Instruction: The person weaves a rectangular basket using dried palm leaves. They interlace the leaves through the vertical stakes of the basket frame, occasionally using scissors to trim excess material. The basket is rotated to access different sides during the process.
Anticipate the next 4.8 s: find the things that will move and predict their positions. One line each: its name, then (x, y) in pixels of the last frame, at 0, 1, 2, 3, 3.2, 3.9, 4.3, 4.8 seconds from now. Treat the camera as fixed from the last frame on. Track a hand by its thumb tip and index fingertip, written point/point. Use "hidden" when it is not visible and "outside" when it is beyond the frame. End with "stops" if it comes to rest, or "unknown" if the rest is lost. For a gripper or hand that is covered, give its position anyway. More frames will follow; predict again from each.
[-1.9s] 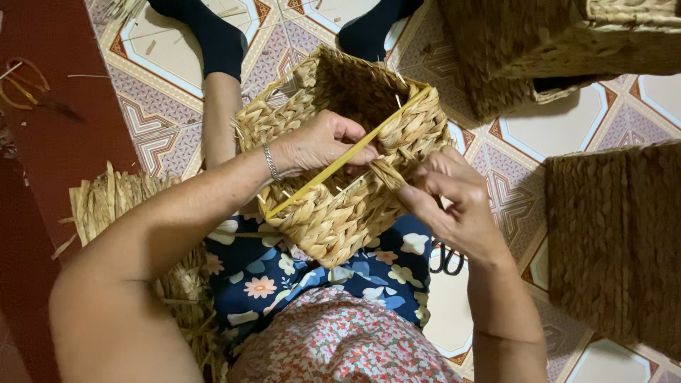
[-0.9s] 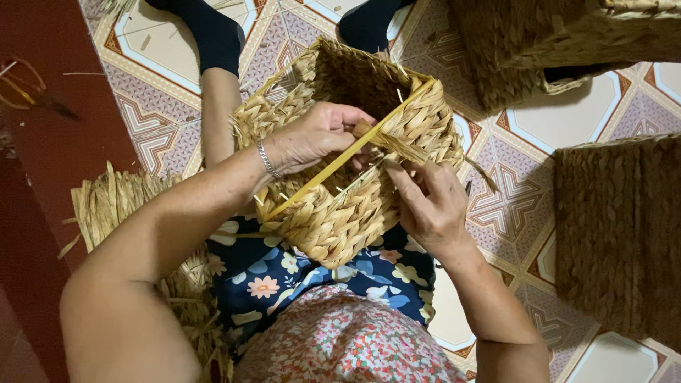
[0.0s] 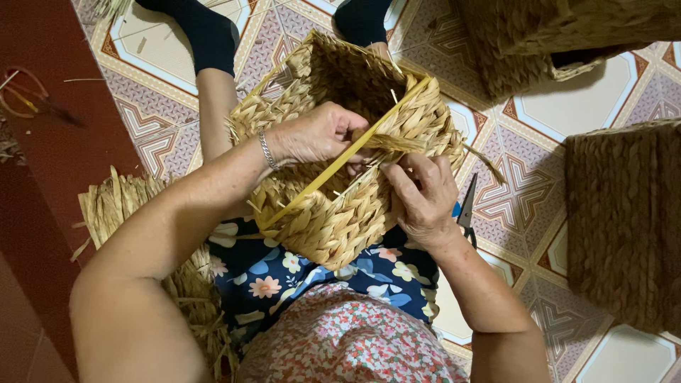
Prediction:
unfinished woven basket with yellow rim: (346, 147) (346, 149) (348, 147) (359, 149) stops
dried palm leaf strand: (392, 144) (391, 141) (398, 136) (397, 136) (400, 188) (391, 201) (384, 189) (385, 215)
left hand: (367, 159)/(374, 154) (368, 162)/(374, 152) (355, 146)/(366, 111) (382, 170)/(378, 175) (378, 174)/(376, 183) (382, 159)/(382, 162) (379, 161)/(378, 163) (382, 170)/(386, 153)
right hand: (390, 178)/(387, 165) (401, 171)/(402, 163) (397, 161)/(406, 169) (403, 184)/(413, 194) (414, 229)/(429, 238) (416, 212)/(404, 222) (382, 199)/(399, 207) (381, 218)/(389, 223)

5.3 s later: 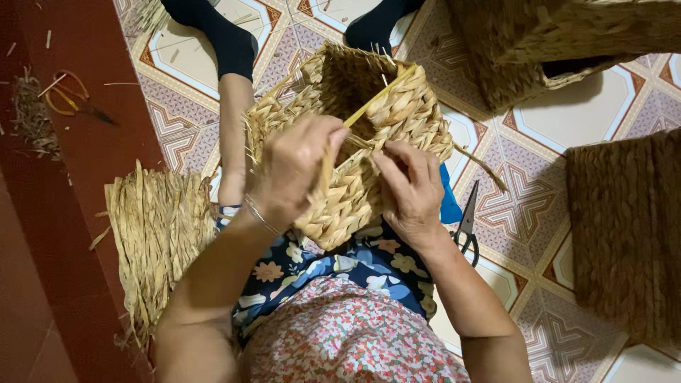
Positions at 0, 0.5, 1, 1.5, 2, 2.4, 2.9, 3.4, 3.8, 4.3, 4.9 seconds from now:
unfinished woven basket with yellow rim: (347, 140) (349, 145) (346, 139) (343, 138) (342, 139) (343, 140) (344, 142) (345, 141) (343, 141) (341, 136) (334, 130)
dried palm leaf strand: (329, 162) (362, 140) (362, 113) (333, 111) (345, 121) (344, 132) (344, 141) (349, 141) (349, 140) (345, 137) (351, 209)
left hand: (345, 132)/(342, 126) (329, 136)/(343, 103) (344, 114)/(348, 124) (327, 98)/(321, 61) (333, 124)/(342, 129) (353, 152)/(362, 135) (360, 172)/(367, 159) (365, 170)/(350, 166) (364, 173)/(359, 167) (359, 164)/(367, 153) (348, 213)/(359, 187)
right hand: (379, 169)/(377, 150) (351, 183)/(370, 141) (367, 183)/(378, 155) (361, 193)/(368, 164) (361, 191)/(369, 167) (362, 192)/(369, 168) (361, 191)/(371, 172) (362, 188)/(372, 173) (366, 184)/(376, 176) (368, 171)/(375, 174) (365, 249)/(372, 244)

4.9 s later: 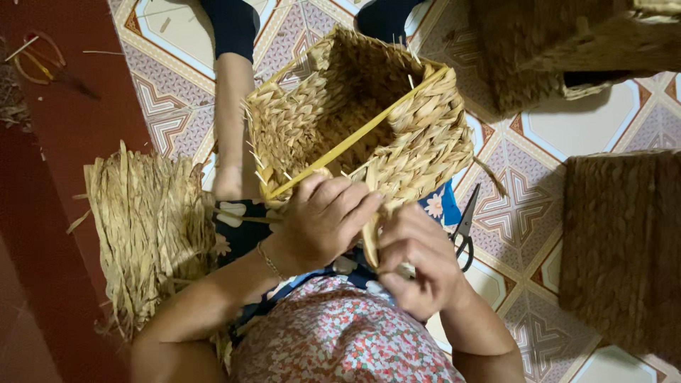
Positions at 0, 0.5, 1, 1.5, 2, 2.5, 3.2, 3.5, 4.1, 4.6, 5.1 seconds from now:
dried palm leaf strand: (370, 218) (355, 235) (318, 175) (321, 156) (335, 153) (345, 165) (351, 161) (329, 163) (352, 160) (359, 160) (352, 150)
left hand: (363, 220)/(379, 194) (367, 234)/(372, 205) (326, 170)/(331, 166) (310, 139)/(324, 94) (344, 137)/(353, 137) (356, 125)/(355, 165) (332, 146)/(337, 155) (333, 147)/(336, 142) (329, 144)/(332, 135) (338, 131)/(329, 134) (349, 166)/(358, 145)
right hand: (383, 262)/(391, 258) (389, 160)/(380, 148) (396, 166)/(394, 154) (344, 203)/(361, 147) (340, 195)/(365, 145) (342, 193)/(370, 152) (364, 210)/(371, 186) (358, 210)/(372, 189) stops

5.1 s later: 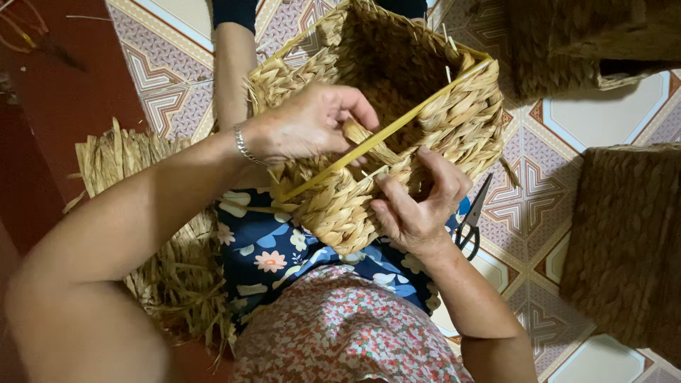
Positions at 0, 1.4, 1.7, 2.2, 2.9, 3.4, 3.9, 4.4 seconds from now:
dried palm leaf strand: (366, 139) (370, 150) (374, 144) (379, 224) (349, 144) (366, 145) (364, 154) (362, 146)
left hand: (363, 156)/(372, 133) (369, 175)/(380, 166) (370, 162)/(397, 123) (372, 223)/(381, 201) (340, 137)/(341, 130) (348, 144)/(380, 115) (330, 134)/(366, 97) (342, 142)/(356, 134)
right hand: (370, 201)/(386, 179) (382, 184)/(398, 176) (380, 178)/(395, 175) (387, 249)/(398, 247) (366, 193)/(370, 161) (352, 187)/(376, 150) (364, 199)/(377, 172) (352, 205)/(368, 185)

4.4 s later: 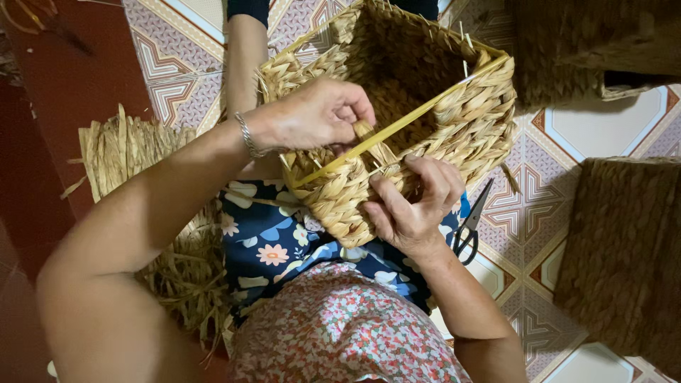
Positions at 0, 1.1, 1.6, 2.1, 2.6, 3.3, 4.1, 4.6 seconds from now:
dried palm leaf strand: (372, 143) (375, 151) (376, 197) (374, 186) (366, 164) (371, 151) stops
left hand: (353, 138)/(367, 130) (368, 173)/(379, 166) (344, 160)/(350, 150) (377, 221)/(380, 209) (364, 168)/(360, 163) (371, 139)/(395, 120) (343, 146)/(360, 147) (361, 159)/(376, 149)
right hand: (361, 201)/(378, 181) (370, 184)/(390, 179) (390, 233)/(399, 233) (383, 167)/(382, 154) (381, 179)/(380, 159) (350, 184)/(372, 154) (358, 205)/(374, 181) (362, 201)/(374, 181)

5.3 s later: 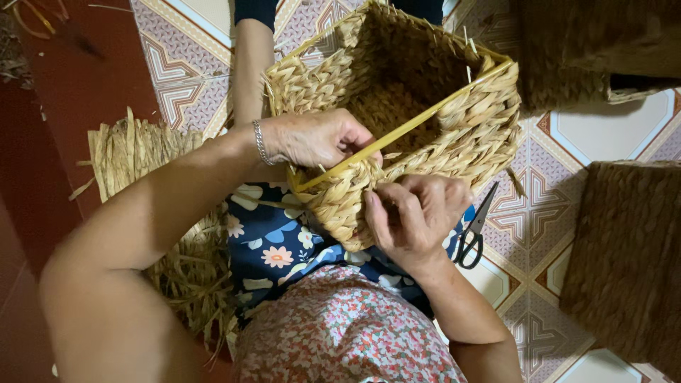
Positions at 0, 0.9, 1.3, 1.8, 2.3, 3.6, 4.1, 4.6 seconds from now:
dried palm leaf strand: (372, 170) (368, 192) (369, 189) (361, 178) (364, 181) (357, 171) hidden hidden
left hand: (363, 179)/(380, 173) (342, 182)/(369, 128) (335, 192)/(324, 178) (333, 190)/(324, 178) (337, 190)/(333, 177) (339, 179)/(360, 176) (326, 186)/(335, 180) (373, 160)/(383, 155)
right hand: (371, 190)/(385, 187) (371, 220)/(377, 220) (371, 197)/(388, 194) (354, 202)/(346, 185) (358, 203)/(351, 188) (357, 194)/(352, 187) (417, 184)/(425, 182) (428, 184)/(435, 176)

